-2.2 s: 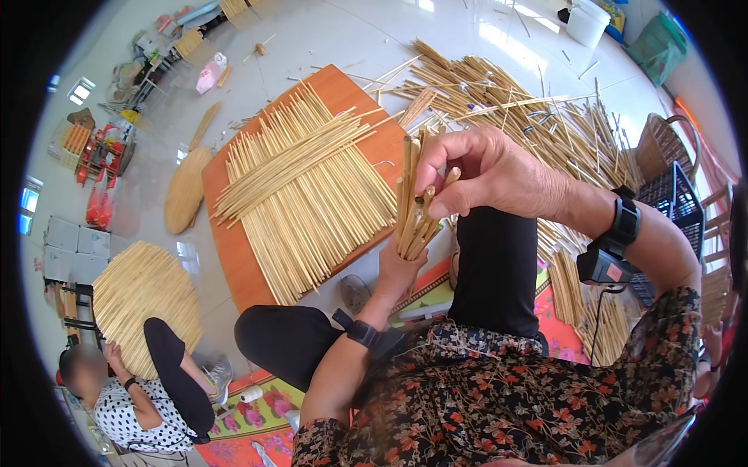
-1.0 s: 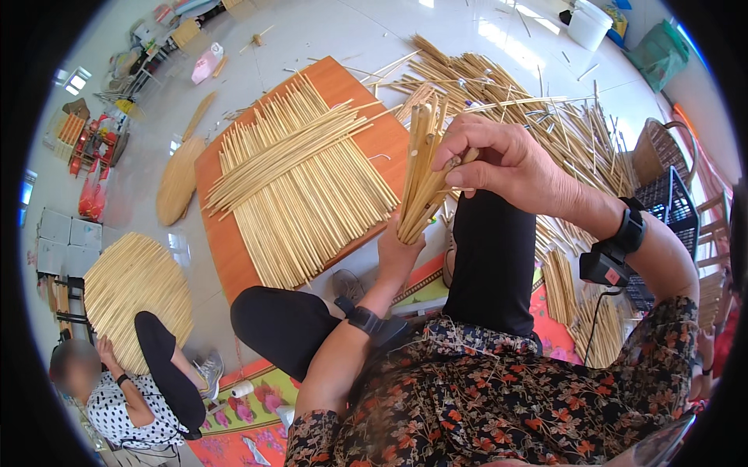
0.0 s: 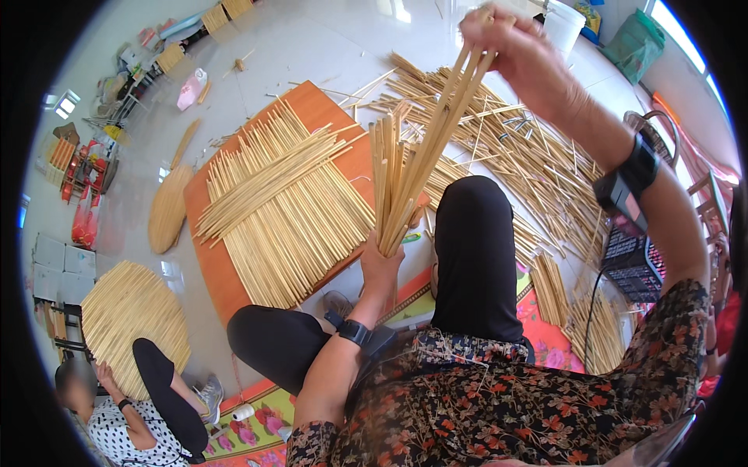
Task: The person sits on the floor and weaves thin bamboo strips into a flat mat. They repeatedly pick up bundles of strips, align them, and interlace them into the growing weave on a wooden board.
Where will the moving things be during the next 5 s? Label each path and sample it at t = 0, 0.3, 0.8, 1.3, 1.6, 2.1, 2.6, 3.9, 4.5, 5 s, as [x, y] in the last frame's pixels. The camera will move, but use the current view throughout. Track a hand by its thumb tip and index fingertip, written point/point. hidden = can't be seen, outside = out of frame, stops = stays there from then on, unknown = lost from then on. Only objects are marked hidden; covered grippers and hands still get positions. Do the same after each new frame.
large bundle of bamboo strips: [389, 201] [391, 200] [393, 191] [382, 197] [382, 207] [392, 218] [395, 216] [390, 223] [373, 218] [387, 208]
small bunch of bamboo strips: [442, 126] [450, 134] [523, 77] [639, 129] [566, 188] [566, 304] hidden hidden hidden hidden
left hand: [400, 247]/[390, 236] [401, 248]/[390, 237] [401, 241]/[391, 224] [392, 246]/[385, 234] [395, 253]/[387, 243] [396, 262]/[390, 247] [405, 258]/[399, 250] [397, 260]/[388, 236] [389, 256]/[381, 236] [391, 250]/[384, 241]
right hand: [473, 30]/[461, 33] [428, 104]/[433, 138] unknown

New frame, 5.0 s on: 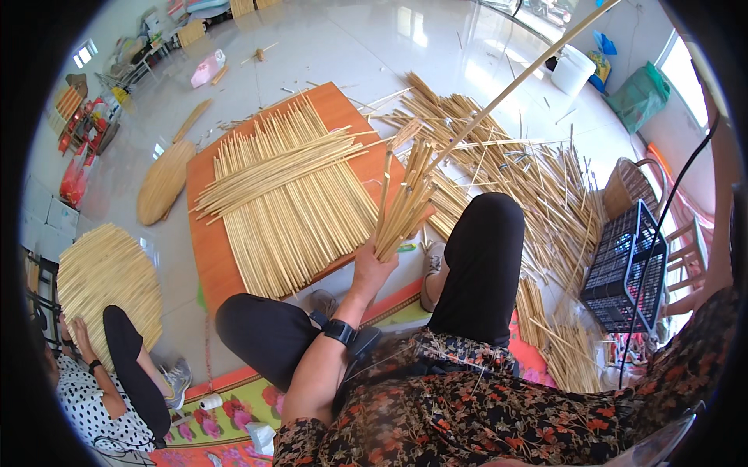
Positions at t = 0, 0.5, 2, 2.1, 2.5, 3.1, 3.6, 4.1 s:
few thick bamboo strips: hidden hidden hidden [577, 65] [509, 62] [446, 137] [444, 129] [505, 126]

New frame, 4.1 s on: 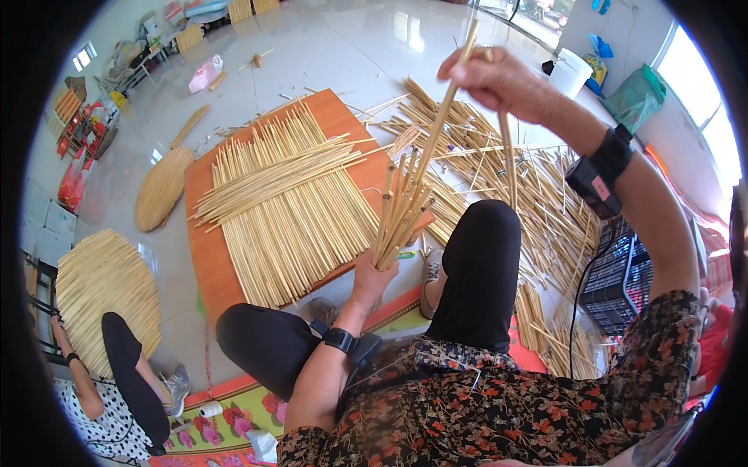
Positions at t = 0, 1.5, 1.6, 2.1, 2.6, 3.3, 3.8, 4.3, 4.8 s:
large bundle of bamboo strips: [396, 224] [359, 225] [362, 224] [357, 225] [361, 236] [371, 241] [370, 244] [297, 233] [262, 198]
few thick bamboo strips: [505, 134] [542, 227] [545, 228] [589, 217] [563, 340] hidden hidden hidden hidden
left hand: [397, 263]/[394, 249] [387, 259]/[385, 255] [387, 259]/[385, 255] [383, 259]/[380, 253] [387, 266]/[384, 260] [397, 262]/[391, 250] [395, 265]/[389, 253] [324, 221]/[314, 218] [250, 233]/[258, 230]
right hand: [445, 72]/[449, 84] [508, 236]/[504, 243] [508, 238]/[504, 243] [575, 230]/[575, 236] [571, 359]/[577, 354] [410, 250]/[407, 189] [385, 284]/[379, 240] [373, 272]/[361, 216] [324, 199]/[317, 186]

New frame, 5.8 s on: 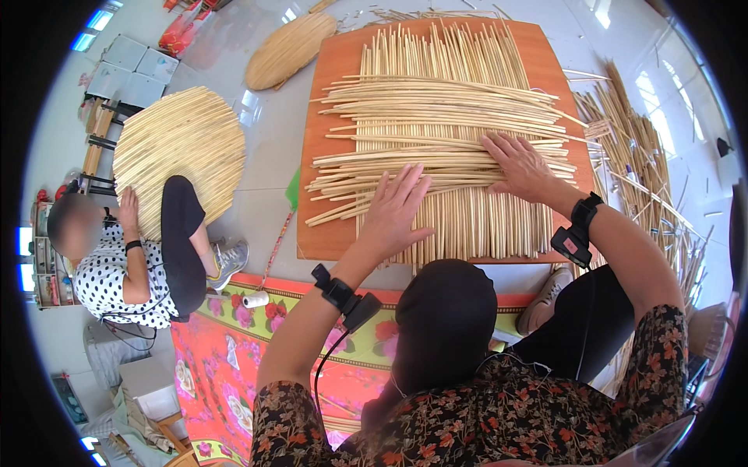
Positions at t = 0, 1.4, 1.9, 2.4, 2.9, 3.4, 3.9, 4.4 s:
left hand: [431, 227]/[426, 178] [428, 197]/[432, 161] [468, 166]/[454, 126] unknown
right hand: [491, 190]/[486, 137] [522, 278]/[525, 272] [520, 280]/[522, 270] [523, 283]/[526, 275] [521, 286]/[523, 275] [522, 283]/[521, 276] [514, 284]/[515, 273] [511, 294]/[511, 279]

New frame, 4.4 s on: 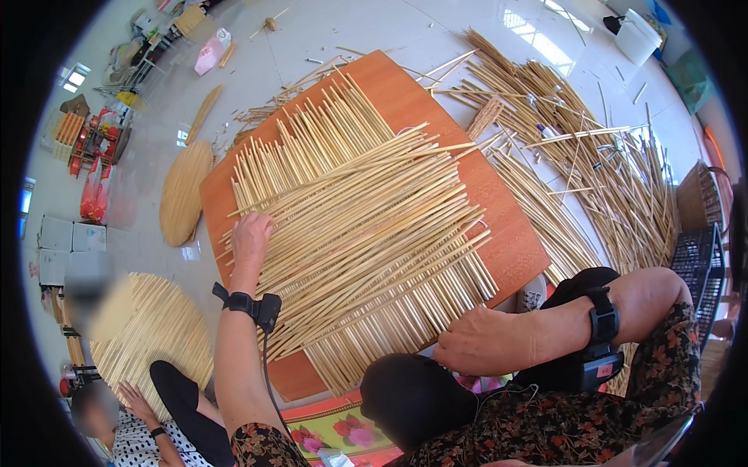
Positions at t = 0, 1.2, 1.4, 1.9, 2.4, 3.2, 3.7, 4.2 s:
handful of long bamboo strips: [356, 177] [350, 305] [421, 302] [435, 307] [439, 304] [467, 289] [464, 282] [452, 311]
left hand: [269, 228]/[269, 224] [286, 335]/[288, 325] [345, 324]/[347, 312] [334, 180]/[334, 178] [402, 260]/[403, 256] [301, 189]/[302, 185] [330, 200]/[331, 193] [389, 284]/[397, 277]
right hand: [470, 364]/[462, 352] [440, 322]/[409, 303] [454, 300]/[444, 291] [468, 298]/[467, 293] [462, 266]/[437, 237] [464, 299]/[461, 294] [467, 287]/[465, 279] [474, 298]/[476, 295]

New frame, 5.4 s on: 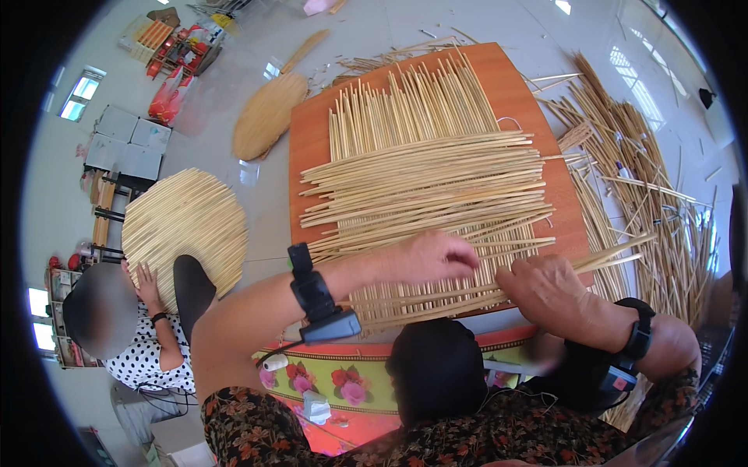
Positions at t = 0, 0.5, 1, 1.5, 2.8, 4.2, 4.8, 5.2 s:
handful of long bamboo strips: [491, 293] [494, 292] [498, 291] [505, 283] [503, 283] [495, 297] [505, 290] [507, 289]
single thin bamboo strip: hidden hidden [429, 151] [430, 146] [424, 137] [414, 149] [432, 142] [432, 135]
left hand: [466, 266]/[470, 256] [422, 185]/[403, 154] [391, 157]/[391, 152] [391, 155]/[389, 152] [396, 141]/[399, 139] [417, 195]/[403, 164] [387, 157]/[391, 148] [388, 153]/[388, 152]

